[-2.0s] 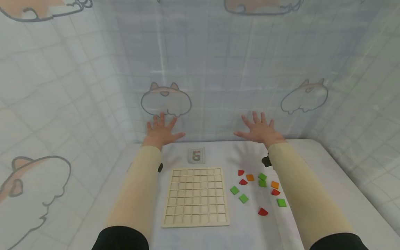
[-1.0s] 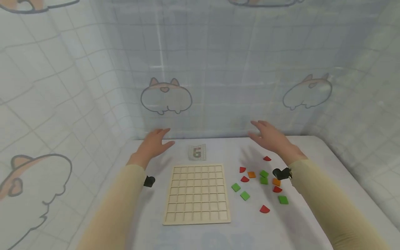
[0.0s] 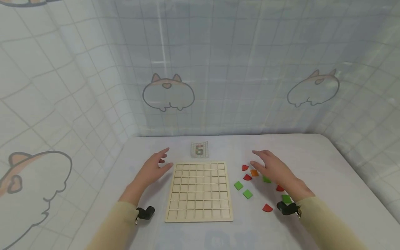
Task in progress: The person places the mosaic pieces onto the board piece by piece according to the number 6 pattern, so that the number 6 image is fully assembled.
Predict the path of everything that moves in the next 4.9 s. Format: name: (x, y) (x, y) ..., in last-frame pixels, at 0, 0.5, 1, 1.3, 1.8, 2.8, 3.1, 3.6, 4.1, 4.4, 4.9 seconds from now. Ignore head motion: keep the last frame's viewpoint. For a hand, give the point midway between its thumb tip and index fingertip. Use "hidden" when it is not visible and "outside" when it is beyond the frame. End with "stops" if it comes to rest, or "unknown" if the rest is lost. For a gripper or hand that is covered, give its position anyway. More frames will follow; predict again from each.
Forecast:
red quarter-circle tile: (248, 178) (248, 178) (248, 178) (248, 178) (247, 176) (248, 179) (249, 178) (239, 172) (224, 170) (216, 171) (209, 172)
left hand: (162, 157) (159, 170) (162, 183) stops
right hand: (244, 159) (244, 166) (241, 173) (241, 176) (239, 179) (240, 185) (241, 184) (230, 177) (215, 175) (206, 174) (198, 175)

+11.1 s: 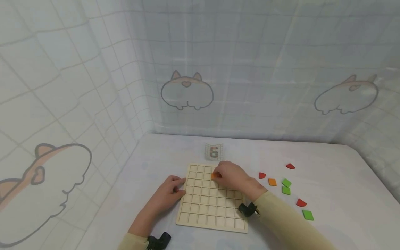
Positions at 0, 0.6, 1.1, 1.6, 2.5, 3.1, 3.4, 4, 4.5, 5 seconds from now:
right hand: (207, 180) (206, 181) (220, 179) (240, 189) (263, 206) (276, 204) (285, 203) (282, 212) (275, 222) (268, 223)

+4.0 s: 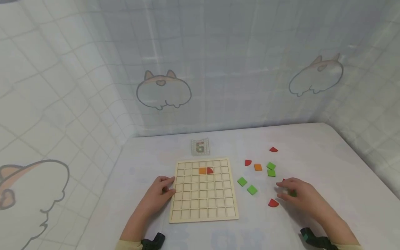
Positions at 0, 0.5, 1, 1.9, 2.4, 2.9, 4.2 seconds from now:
red quarter-circle tile: (273, 203) (271, 202) (266, 202) (262, 204) (241, 188) (217, 174) (195, 171)
right hand: (270, 195) (264, 205) (257, 207) (255, 207) (236, 193) (211, 177) (189, 175)

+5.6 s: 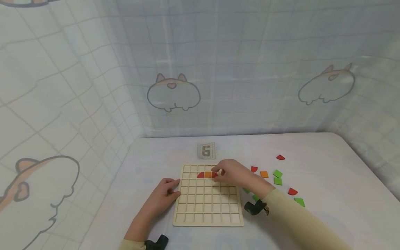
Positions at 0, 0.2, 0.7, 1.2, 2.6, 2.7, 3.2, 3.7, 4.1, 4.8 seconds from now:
green square tile: (256, 198) (256, 198) (256, 198) (256, 198) (258, 200) (258, 200) (247, 192) (231, 184) (218, 182) (202, 182)
right hand: (205, 177) (214, 177) (234, 185) (246, 196) (249, 203) (249, 203) (238, 195) (223, 188) (210, 184) (194, 185)

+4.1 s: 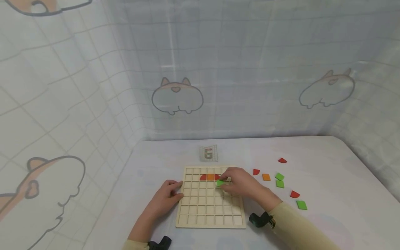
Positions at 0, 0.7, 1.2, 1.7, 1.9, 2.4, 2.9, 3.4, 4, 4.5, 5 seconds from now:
green square tile: (221, 183) (205, 184) stops
orange square tile: (266, 177) (266, 177) (266, 177) (266, 177) (266, 177) (266, 177) (266, 177) (266, 177) (266, 177) (266, 176) (257, 174)
right hand: (213, 186) (197, 187) (195, 189) (197, 188) (199, 186) (213, 184) (230, 181) (249, 179) (257, 180) (258, 180) (248, 178)

